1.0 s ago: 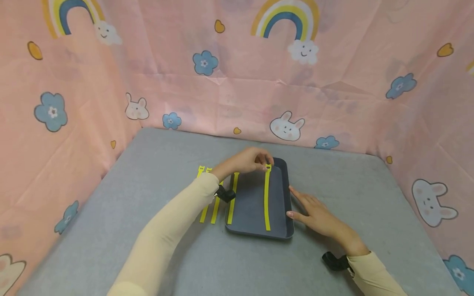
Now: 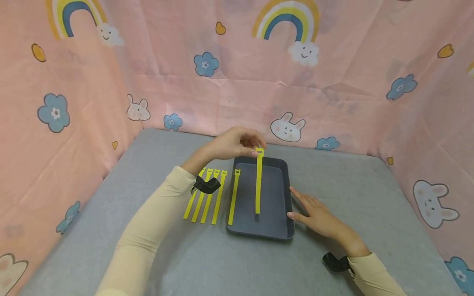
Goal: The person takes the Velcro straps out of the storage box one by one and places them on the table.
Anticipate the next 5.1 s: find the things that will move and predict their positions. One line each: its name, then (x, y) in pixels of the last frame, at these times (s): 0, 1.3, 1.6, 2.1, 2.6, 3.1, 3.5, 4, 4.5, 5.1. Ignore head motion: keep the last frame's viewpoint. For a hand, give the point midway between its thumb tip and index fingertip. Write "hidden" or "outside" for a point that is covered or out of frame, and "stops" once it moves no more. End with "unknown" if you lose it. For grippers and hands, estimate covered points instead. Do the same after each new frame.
yellow Velcro strap: (258, 181) (175, 196) (170, 199) (184, 196) (187, 194) (187, 190) stops
left hand: (268, 151) (181, 163) (183, 168) (198, 166) (202, 166) (204, 165) (204, 165) (204, 166) (204, 166) (230, 159)

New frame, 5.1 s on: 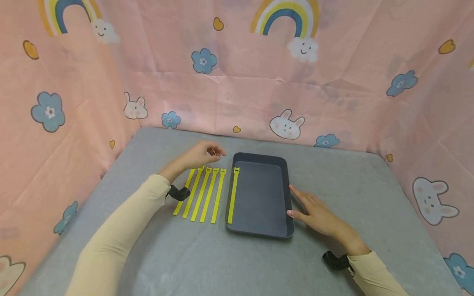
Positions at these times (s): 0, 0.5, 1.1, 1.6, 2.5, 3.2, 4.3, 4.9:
yellow Velcro strap: (233, 195) (233, 195) (234, 196) (251, 198) (257, 199) (257, 199) (261, 200) (262, 201)
left hand: (229, 158) (259, 172) (269, 184) (287, 183) (282, 167) (271, 172) stops

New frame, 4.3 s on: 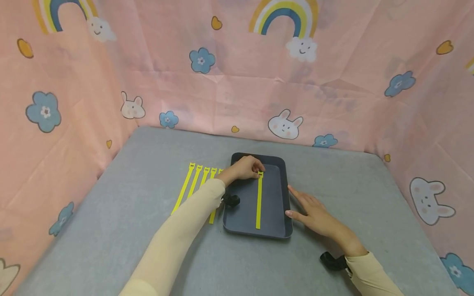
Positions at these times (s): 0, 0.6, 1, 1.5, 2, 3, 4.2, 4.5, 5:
yellow Velcro strap: (259, 200) (260, 201) (259, 202) (259, 199) (262, 196) (261, 179) (146, 195) (158, 199) (173, 188)
left hand: (268, 174) (269, 175) (270, 175) (272, 170) (276, 166) (272, 153) (159, 161) (171, 168) (187, 161)

